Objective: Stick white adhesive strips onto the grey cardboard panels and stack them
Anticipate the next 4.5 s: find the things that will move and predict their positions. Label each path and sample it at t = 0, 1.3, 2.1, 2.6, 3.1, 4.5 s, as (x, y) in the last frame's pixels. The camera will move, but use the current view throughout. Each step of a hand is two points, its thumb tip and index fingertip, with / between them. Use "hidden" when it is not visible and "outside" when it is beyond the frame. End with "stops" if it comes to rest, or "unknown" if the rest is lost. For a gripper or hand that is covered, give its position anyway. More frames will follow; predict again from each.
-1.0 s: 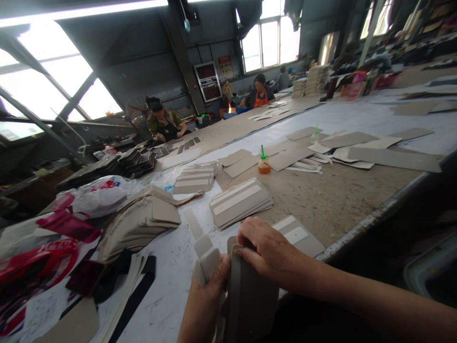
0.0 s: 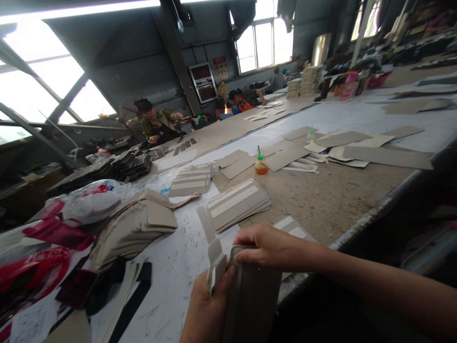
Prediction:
grey cardboard panel: (252, 299) (271, 274) (269, 278) (293, 249) (285, 252) (279, 251)
bundle of white strips: (216, 265) (238, 320) outside outside (177, 327) (236, 304)
left hand: (237, 263)/(239, 266) (263, 275)/(263, 256) (214, 316)/(218, 284) (228, 323)/(232, 288) (195, 303)/(205, 302) (252, 292)/(245, 285)
right hand: (239, 258)/(237, 261) (280, 238)/(287, 245) (282, 232)/(289, 239) (299, 219)/(299, 220) (271, 225)/(271, 226) (254, 262)/(263, 272)

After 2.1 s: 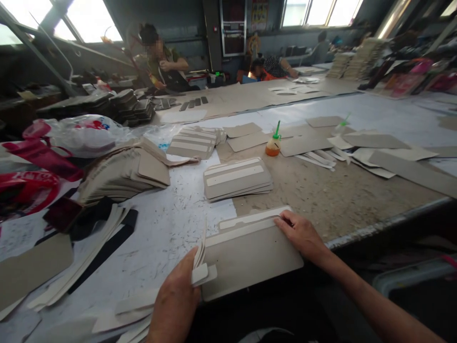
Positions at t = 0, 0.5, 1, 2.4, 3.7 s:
grey cardboard panel: (248, 255) (278, 236) (269, 238) (263, 233) (263, 233)
bundle of white strips: (154, 305) (163, 311) (147, 281) (213, 276) (196, 269)
white adhesive strip: hidden hidden hidden (240, 284) (257, 228)
left hand: (189, 276)/(198, 249) (201, 285)/(211, 256) (170, 266)/(181, 266) (233, 271)/(225, 259) (228, 260)/(238, 245)
right hand: (277, 219)/(282, 229) (298, 211)/(297, 212) (268, 210)/(267, 211) (243, 243)/(249, 255) (244, 227)/(245, 226)

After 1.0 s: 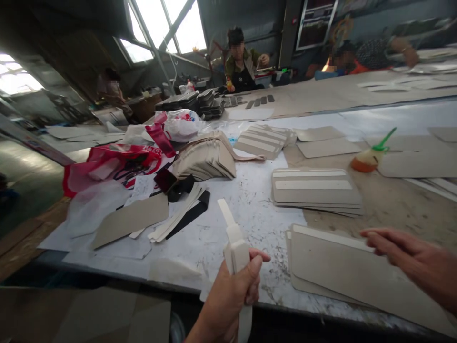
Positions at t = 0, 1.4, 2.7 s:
grey cardboard panel: (357, 272) (348, 262) (348, 262)
bundle of white strips: (237, 259) (299, 286) (266, 266)
white adhesive strip: hidden (341, 314) (341, 253)
left hand: (260, 256)/(264, 259) (334, 296)/(306, 273) (301, 273)/(312, 262)
right hand: (369, 239)/(360, 238) (348, 270)/(348, 285) (321, 245)/(319, 244)

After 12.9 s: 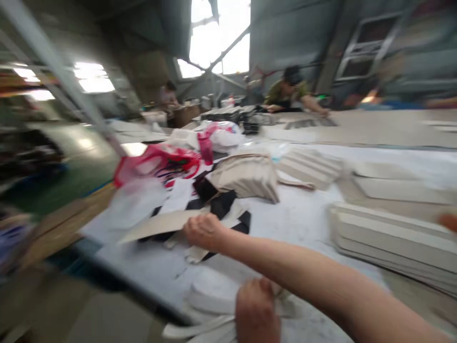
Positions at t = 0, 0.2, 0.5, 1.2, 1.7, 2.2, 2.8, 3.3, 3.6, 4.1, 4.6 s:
bundle of white strips: (227, 310) (241, 316) (277, 333) outside outside outside (321, 337) (338, 325) outside outside outside
grey cardboard panel: (164, 225) (204, 225) (321, 245) outside outside stops
white adhesive strip: hidden hidden hidden hidden outside outside outside outside (452, 327) outside outside
right hand: (194, 230)/(195, 232) (218, 216)/(220, 219) (347, 250)/(342, 254) outside outside outside (389, 303)/(389, 308) (404, 288)/(417, 305) (452, 276)/outside outside outside

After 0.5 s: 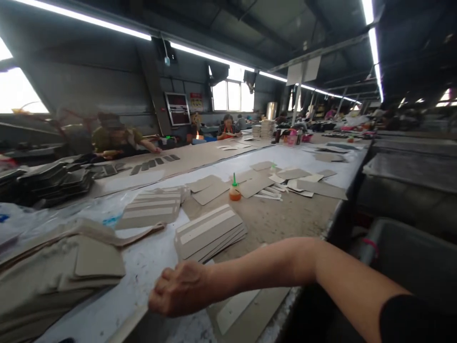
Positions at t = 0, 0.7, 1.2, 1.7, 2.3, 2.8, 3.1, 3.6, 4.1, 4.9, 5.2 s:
grey cardboard panel: (129, 327) (249, 294) stops
white adhesive strip: hidden hidden (230, 331) (258, 282) (236, 292) (227, 286) (209, 294) (265, 321) (251, 300) (227, 276) (228, 276)
right hand: (157, 299)/(162, 303) (281, 291)/(275, 288) (217, 311)/(224, 332) (236, 285)/(242, 290) (212, 294)/(218, 294) (203, 281)/(210, 287) (199, 260)/(201, 267) outside (238, 324)/(246, 333) (215, 285)/(223, 290) (217, 284)/(223, 291)

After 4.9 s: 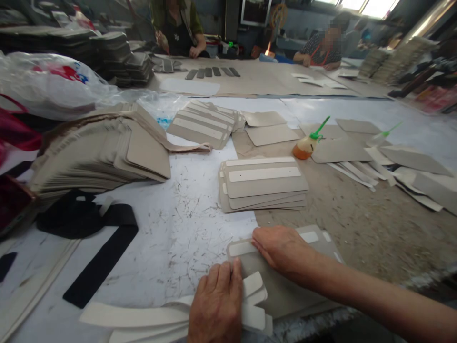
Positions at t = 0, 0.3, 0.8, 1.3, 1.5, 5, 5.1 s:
bundle of white strips: (184, 319) (184, 315) (186, 311) (193, 309) (194, 306) hidden hidden
right hand: (255, 241)/(260, 248) (256, 240)/(259, 249) (257, 242)/(258, 249) (258, 243)/(266, 242) (260, 241)/(266, 244) (318, 226)/(326, 227) (325, 212)/(329, 217)

